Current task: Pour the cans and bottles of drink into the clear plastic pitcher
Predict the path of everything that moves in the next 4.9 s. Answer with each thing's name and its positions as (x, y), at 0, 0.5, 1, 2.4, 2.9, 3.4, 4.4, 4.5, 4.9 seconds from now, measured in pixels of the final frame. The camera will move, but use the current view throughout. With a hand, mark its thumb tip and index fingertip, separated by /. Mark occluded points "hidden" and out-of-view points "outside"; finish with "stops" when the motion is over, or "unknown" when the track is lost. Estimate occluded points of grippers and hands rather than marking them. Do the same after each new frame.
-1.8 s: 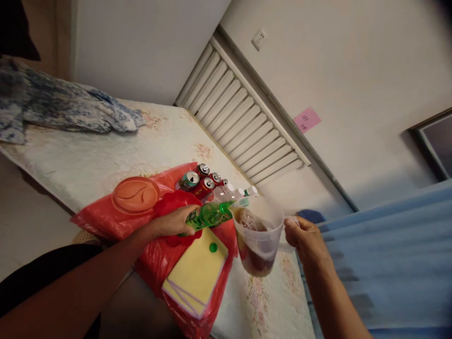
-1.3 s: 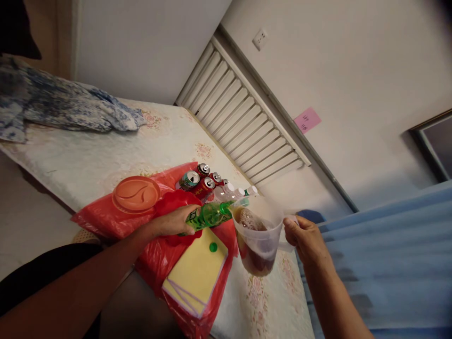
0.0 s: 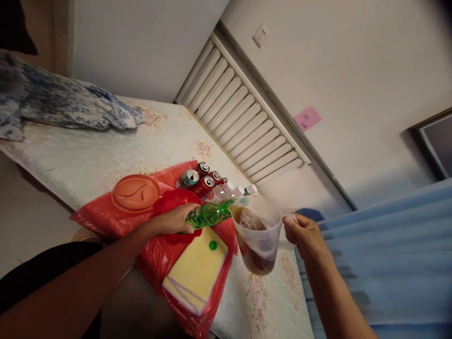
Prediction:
clear plastic pitcher: (258, 236) (258, 237) (258, 236) (257, 237) (257, 237) (257, 237) (225, 208) (218, 204) (203, 197)
green tea bottle: (208, 215) (208, 214) (208, 215) (208, 215) (208, 215) (208, 215) (186, 181) (181, 176) (172, 171)
left hand: (191, 230)/(203, 214) (191, 231)/(203, 215) (190, 230)/(203, 214) (190, 230)/(201, 214) (190, 230)/(202, 214) (192, 229)/(202, 214) (186, 197)/(182, 177) (183, 192)/(177, 173) (177, 187)/(169, 171)
right hand: (283, 216)/(294, 232) (283, 216)/(294, 231) (282, 216)/(294, 231) (282, 217)/(293, 231) (281, 217)/(293, 232) (281, 219)/(291, 234) (267, 207)/(264, 225) (258, 204)/(255, 222) (236, 201)/(232, 216)

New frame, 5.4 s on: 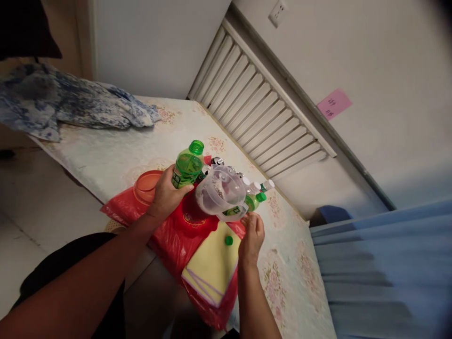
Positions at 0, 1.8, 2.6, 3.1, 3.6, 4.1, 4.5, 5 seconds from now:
green tea bottle: (187, 167) (236, 243) (243, 239) stops
green bottle cap: (228, 240) hidden (277, 236) stops
left hand: (192, 184)/(184, 168) (226, 260)/(233, 234) (234, 254)/(240, 228) stops
right hand: (252, 215)/(248, 215) (235, 242)/(236, 236) (274, 240)/(274, 231) (272, 239)/(274, 233) (274, 238)/(269, 229) (271, 237)/(266, 230) (267, 236)/(268, 235) (273, 239)/(270, 231)

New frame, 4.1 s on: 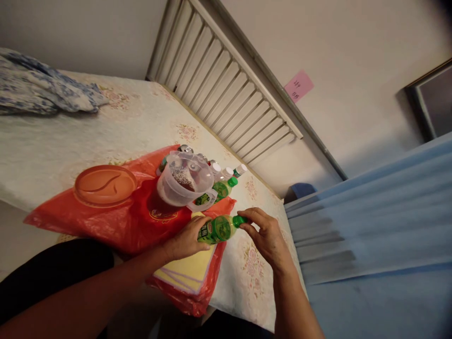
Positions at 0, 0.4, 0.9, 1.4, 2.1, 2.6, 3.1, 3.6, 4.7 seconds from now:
green tea bottle: (218, 229) (218, 230) (218, 229) (219, 229) (218, 229) (218, 229) (218, 229) (219, 229) (238, 229)
green bottle cap: (241, 220) (241, 220) (242, 220) (243, 221) (243, 219) (243, 219) (243, 220) (243, 220) (269, 221)
right hand: (240, 221)/(235, 215) (235, 221)/(238, 220) (241, 223)/(238, 216) (242, 223)/(239, 218) (238, 220)/(241, 216) (234, 223)/(238, 215) (238, 224)/(243, 210) (237, 223)/(246, 206) (234, 230)/(240, 227)

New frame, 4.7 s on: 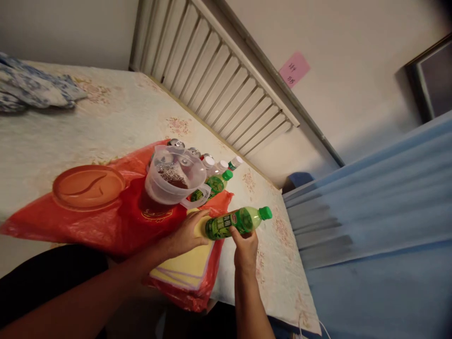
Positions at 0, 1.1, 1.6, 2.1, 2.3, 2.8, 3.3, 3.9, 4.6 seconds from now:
green tea bottle: hidden (258, 197) (258, 196) (257, 190) (257, 189) stops
green bottle cap: (266, 213) (267, 196) (267, 194) (265, 188) (264, 187) stops
left hand: (205, 239)/(210, 212) (205, 243)/(211, 231) stops
right hand: (231, 225)/(237, 221) (243, 205)/(249, 203) (231, 208)/(238, 209) (233, 207)/(238, 204) stops

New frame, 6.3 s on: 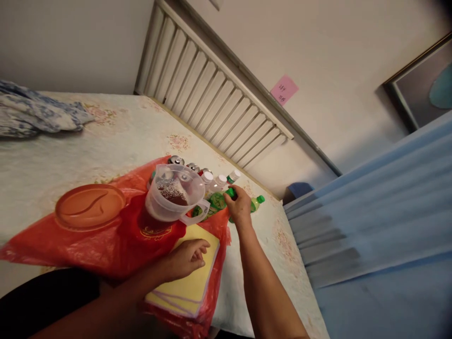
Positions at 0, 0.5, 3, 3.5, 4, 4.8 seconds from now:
clear plastic pitcher: (172, 197) (172, 197) (172, 197) (172, 197) (170, 200) (200, 189)
green tea bottle: (215, 202) (221, 237) (209, 259) (205, 261) (202, 265) (195, 252)
green bottle cap: (232, 192) (248, 225) hidden hidden hidden hidden
left hand: (202, 262)/(210, 247) (206, 259)/(207, 224) (190, 285)/(205, 258) (178, 292)/(198, 260) (169, 297)/(194, 260) (160, 285)/(192, 242)
right hand: (226, 193)/(226, 186) (240, 229)/(239, 217) unknown

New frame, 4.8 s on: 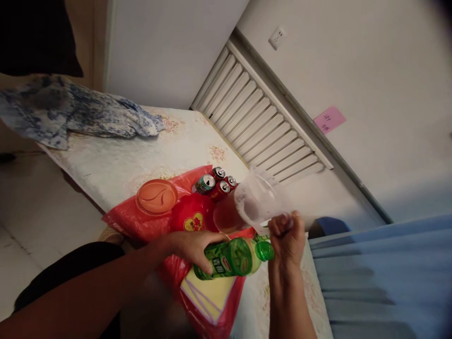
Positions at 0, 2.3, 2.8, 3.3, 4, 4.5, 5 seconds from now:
clear plastic pitcher: (250, 202) (278, 245) (278, 245) stops
green tea bottle: (230, 258) (221, 219) stops
left hand: (208, 277)/(232, 248) (210, 230)/(221, 217) (208, 230)/(222, 216) (211, 231)/(222, 219) (208, 231)/(221, 217) stops
right hand: (293, 208)/(292, 225) (310, 221)/(322, 243) stops

